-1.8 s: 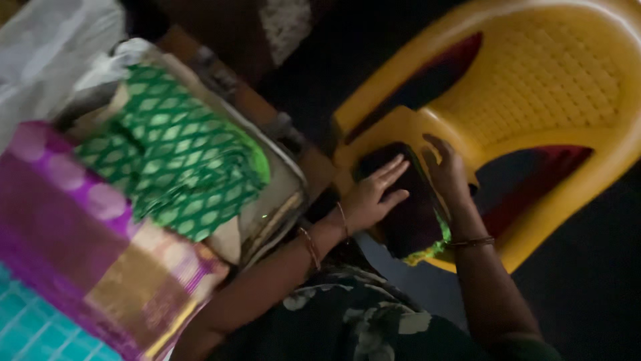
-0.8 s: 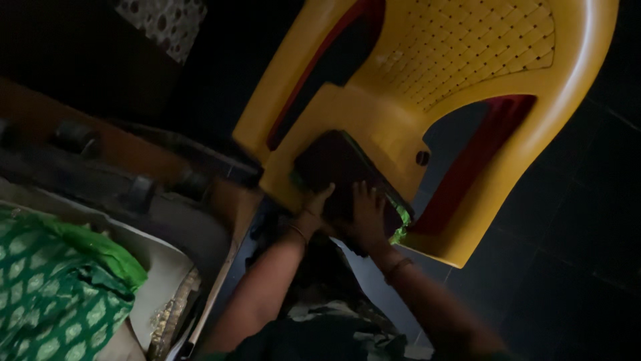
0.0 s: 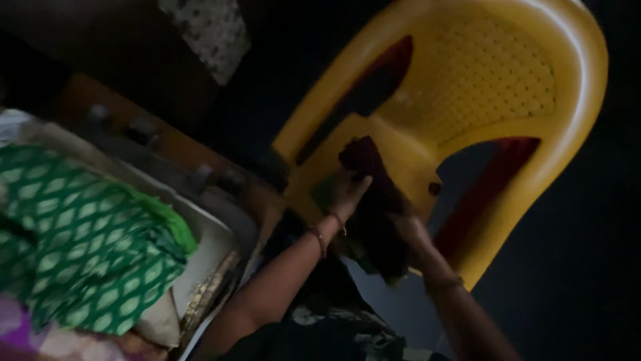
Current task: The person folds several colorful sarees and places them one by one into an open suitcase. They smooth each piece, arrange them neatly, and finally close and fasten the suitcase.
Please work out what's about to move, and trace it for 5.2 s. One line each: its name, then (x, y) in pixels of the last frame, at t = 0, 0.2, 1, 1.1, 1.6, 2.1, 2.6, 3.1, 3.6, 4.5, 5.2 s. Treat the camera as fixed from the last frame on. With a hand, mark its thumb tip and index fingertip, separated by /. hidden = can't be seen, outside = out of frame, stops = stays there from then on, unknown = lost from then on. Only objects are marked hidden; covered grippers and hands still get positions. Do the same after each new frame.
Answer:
dark purple saree with green tassels: (379, 209) (366, 215) outside outside outside outside outside outside outside outside outside
left hand: (368, 180)/(365, 170) (331, 178)/(330, 182) outside outside outside outside outside outside outside outside outside
right hand: (383, 212)/(390, 194) (388, 212)/(391, 193) (48, 345)/(70, 293) outside/(4, 318) outside outside outside outside outside outside outside

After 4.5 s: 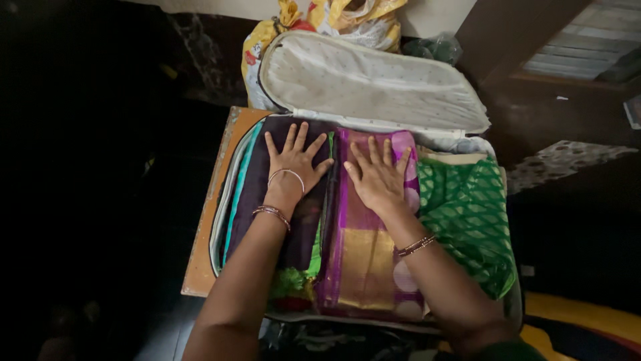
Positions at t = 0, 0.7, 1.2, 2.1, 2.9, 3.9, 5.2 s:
left hand: (331, 163)/(322, 133) (329, 142)/(315, 113) (320, 148)/(310, 122) (392, 196)/(384, 165) (424, 231)/(437, 212) (456, 199)/(444, 164) (336, 176)/(321, 149)
right hand: (346, 164)/(354, 142) (394, 159)/(408, 132) (399, 165)/(407, 142) (515, 212)/(534, 196) (478, 253)/(481, 215) (503, 201)/(513, 175) (414, 215)/(402, 193)

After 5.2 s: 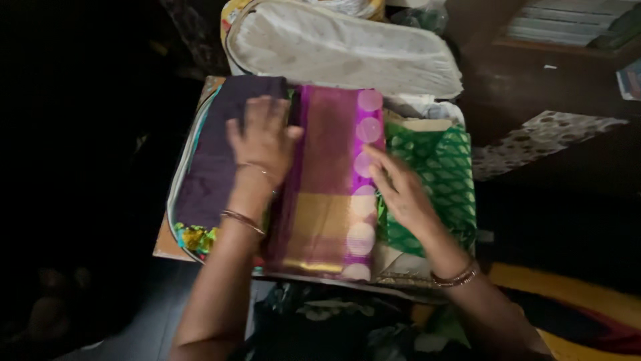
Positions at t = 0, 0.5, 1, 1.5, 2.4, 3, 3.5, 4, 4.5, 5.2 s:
dark purple saree with green tassels: (222, 160) (250, 163) (240, 162) (245, 170) (240, 171) (243, 175) stops
left hand: (296, 133)/(281, 105) (228, 158)/(204, 142) (280, 184)/(256, 144) (218, 155)/(242, 133) (211, 166)/(233, 120) (261, 141)/(248, 108) (270, 134)/(264, 108) (290, 118)/(287, 90) (326, 159)/(328, 126) (418, 267)/(440, 234)
right hand: (368, 171)/(361, 151) (274, 174)/(289, 155) (283, 187)/(298, 153) (281, 189)/(300, 155) (271, 197)/(278, 142) (259, 176)/(260, 140) (260, 178)/(274, 138) (273, 169)/(296, 130) (314, 186)/(342, 151) (390, 264)/(400, 252)

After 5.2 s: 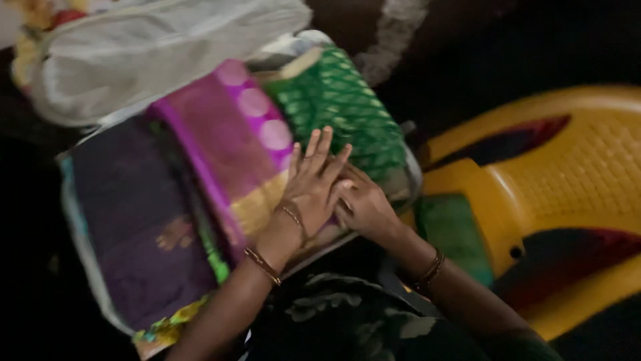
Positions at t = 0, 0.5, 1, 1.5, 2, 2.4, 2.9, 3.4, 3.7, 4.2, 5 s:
green silk saree with teal border: (453, 235) (453, 235) (472, 232) (476, 237) (495, 233) (512, 184) (347, 132) (324, 116) (323, 114) (319, 111) (312, 108)
left hand: (349, 184)/(347, 145) (495, 247)/(494, 231) (452, 225)/(448, 227) (462, 234)/(460, 230) (474, 220)/(464, 229) (498, 195)/(469, 165) (320, 158)/(291, 124) (294, 136)/(262, 129) (304, 134)/(265, 116) (298, 140)/(248, 118) (262, 141)/(249, 130)
right hand: (332, 198)/(332, 183) (440, 235)/(451, 208) (497, 254)/(508, 243) (506, 245)/(512, 240) (553, 228)/(532, 233) (566, 208)/(536, 188) (396, 147)/(384, 108) (355, 107)/(350, 83) (356, 108)/(351, 88) (346, 97)/(348, 63) (326, 93)/(339, 98)

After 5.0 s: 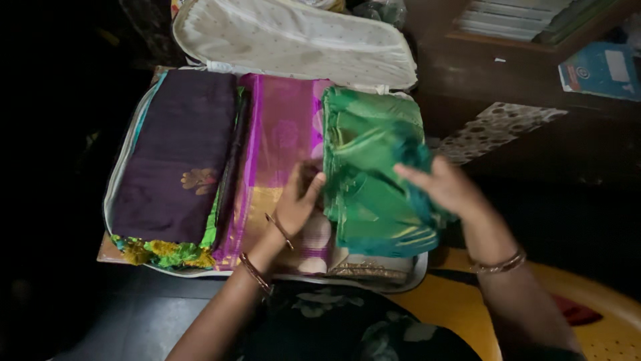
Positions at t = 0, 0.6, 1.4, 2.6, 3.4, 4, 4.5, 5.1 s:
green silk saree with teal border: (379, 172) (379, 167) (389, 159) (382, 153) (379, 135) (369, 164) (370, 162) (365, 172)
left hand: (324, 175)/(319, 160) (337, 209)/(318, 188) (346, 202)/(348, 190) (355, 205)/(375, 177) (385, 142)/(386, 111) (339, 114)/(347, 115) (350, 97)/(338, 73) (349, 155)/(328, 112)
right hand: (397, 170)/(406, 179) (396, 185)/(396, 166) (438, 140)/(434, 100) (433, 126)/(432, 79) (443, 34)/outside (388, 204)/(355, 174) (378, 230)/(350, 197) (384, 159)/(407, 122)

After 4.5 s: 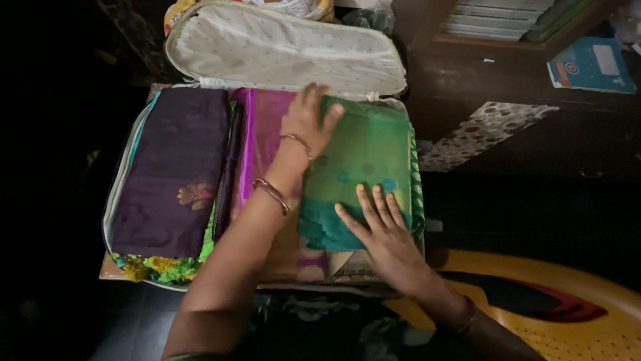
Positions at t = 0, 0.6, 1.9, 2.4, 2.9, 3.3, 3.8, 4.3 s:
green silk saree with teal border: (359, 172) (354, 182) (393, 184) (346, 146) (245, 120) (299, 126) (364, 194) (372, 271)
green leaf-patterned cloth: (418, 191) (418, 191) (418, 191) (418, 191) (374, 185) (449, 182) (509, 186) (380, 196)
left hand: (338, 109)/(325, 87) (338, 166)/(317, 125) (370, 178)/(346, 142) (310, 148)/(302, 117) (207, 124)/(198, 99) (262, 123)/(255, 101) (351, 186)/(351, 167) (333, 175)/(345, 161)
right hand: (369, 238)/(340, 207) (372, 169)/(393, 133) (421, 174)/(449, 135) (443, 144)/(434, 129) (393, 176)/(411, 158) (468, 181)/(471, 161) (553, 185)/(551, 157) (404, 179)/(427, 150)

